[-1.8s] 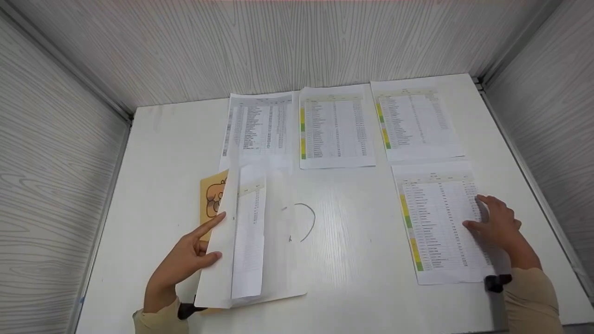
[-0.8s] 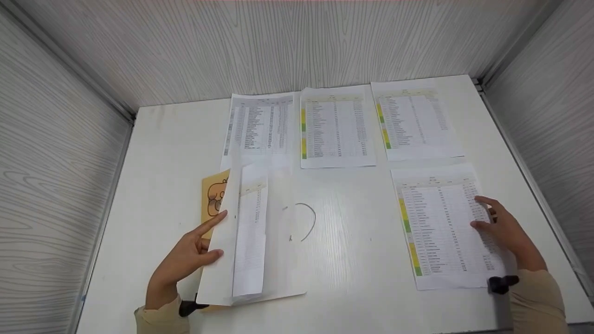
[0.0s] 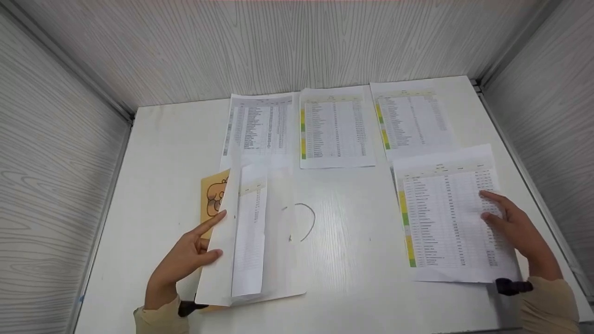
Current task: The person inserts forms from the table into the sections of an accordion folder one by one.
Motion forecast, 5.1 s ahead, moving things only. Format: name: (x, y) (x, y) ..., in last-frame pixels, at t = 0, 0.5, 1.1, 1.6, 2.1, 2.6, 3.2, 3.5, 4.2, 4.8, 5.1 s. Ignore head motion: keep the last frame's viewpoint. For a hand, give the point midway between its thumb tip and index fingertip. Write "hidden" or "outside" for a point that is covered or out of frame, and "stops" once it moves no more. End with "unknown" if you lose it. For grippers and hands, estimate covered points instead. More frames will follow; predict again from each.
printed form with yellow-green margin: (450, 215) (450, 188) (415, 180) (362, 193) (333, 193) (314, 206) (298, 219) (293, 224) (278, 224) (275, 228) (274, 231)
right hand: (476, 197) (480, 178) (445, 168) (389, 175) (358, 176) (338, 186) (320, 194) (316, 199) (292, 201) (291, 208) (290, 214)

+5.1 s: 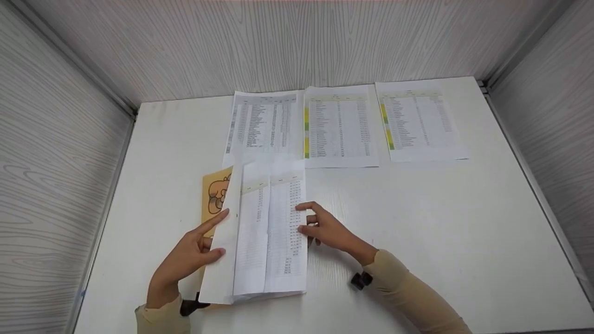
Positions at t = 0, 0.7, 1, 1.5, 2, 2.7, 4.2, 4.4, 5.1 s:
printed form with yellow-green margin: (341, 126) (341, 126) (341, 126) (341, 126) (341, 126) (341, 122) (351, 171) (351, 174) (351, 176)
right hand: (293, 214) (281, 213) (276, 213) (275, 212) (321, 175) (346, 162) (368, 219) (369, 222) (379, 190)

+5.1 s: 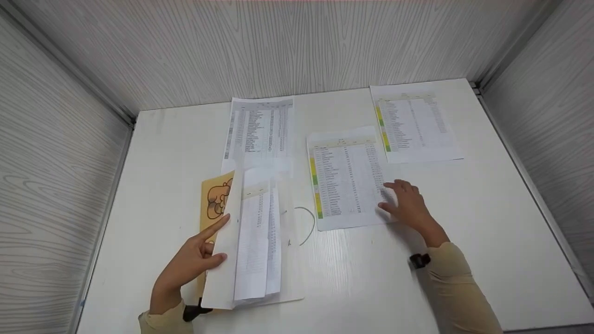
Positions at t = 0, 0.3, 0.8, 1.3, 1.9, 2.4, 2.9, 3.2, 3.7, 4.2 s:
printed form with yellow-green margin: (348, 177) (348, 177) (349, 176) (351, 177) (355, 178) (357, 176) (328, 184) (318, 186) (307, 198) (304, 217)
right hand: (377, 192) (373, 188) (376, 188) (377, 189) (380, 188) (384, 188) (355, 194) (344, 197) (333, 207) (325, 228)

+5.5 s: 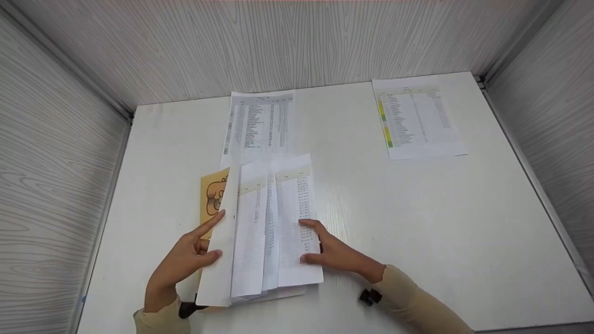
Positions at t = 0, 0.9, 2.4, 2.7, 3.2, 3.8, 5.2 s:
printed form with yellow-green margin: (287, 224) (285, 228) (285, 230) (284, 231) (283, 232) (282, 239) (283, 241)
right hand: (295, 233) (296, 211) (287, 213) (284, 214) (276, 214) (274, 214) (334, 172)

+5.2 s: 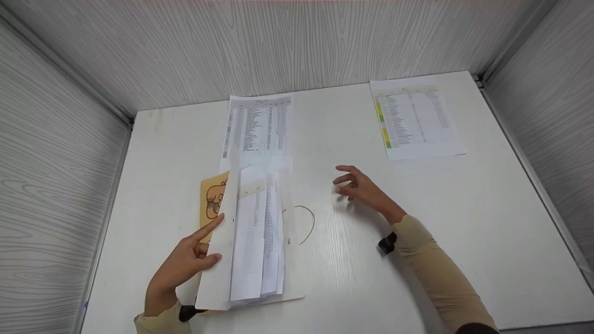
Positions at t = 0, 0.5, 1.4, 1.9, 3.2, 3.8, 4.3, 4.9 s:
printed form with yellow-green margin: (417, 117) (417, 117) (418, 118) (413, 127) (390, 157) (380, 167) (379, 170) (380, 172)
right hand: (332, 174) (374, 151) (401, 160) (395, 171) (386, 185) (385, 191) (401, 175) (402, 174)

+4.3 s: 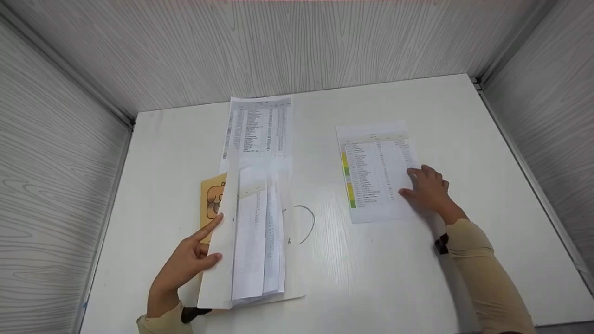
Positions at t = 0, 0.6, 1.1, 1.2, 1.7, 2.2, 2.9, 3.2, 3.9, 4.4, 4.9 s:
printed form with yellow-green margin: (379, 171) (379, 173) (379, 177) (380, 181) (384, 191) (366, 184) (333, 187) (324, 191) (313, 215) (307, 228) (302, 228)
right hand: (400, 176) (401, 175) (405, 176) (405, 178) (407, 187) (392, 186) (360, 186) (350, 189) (339, 207) (330, 223) (326, 222)

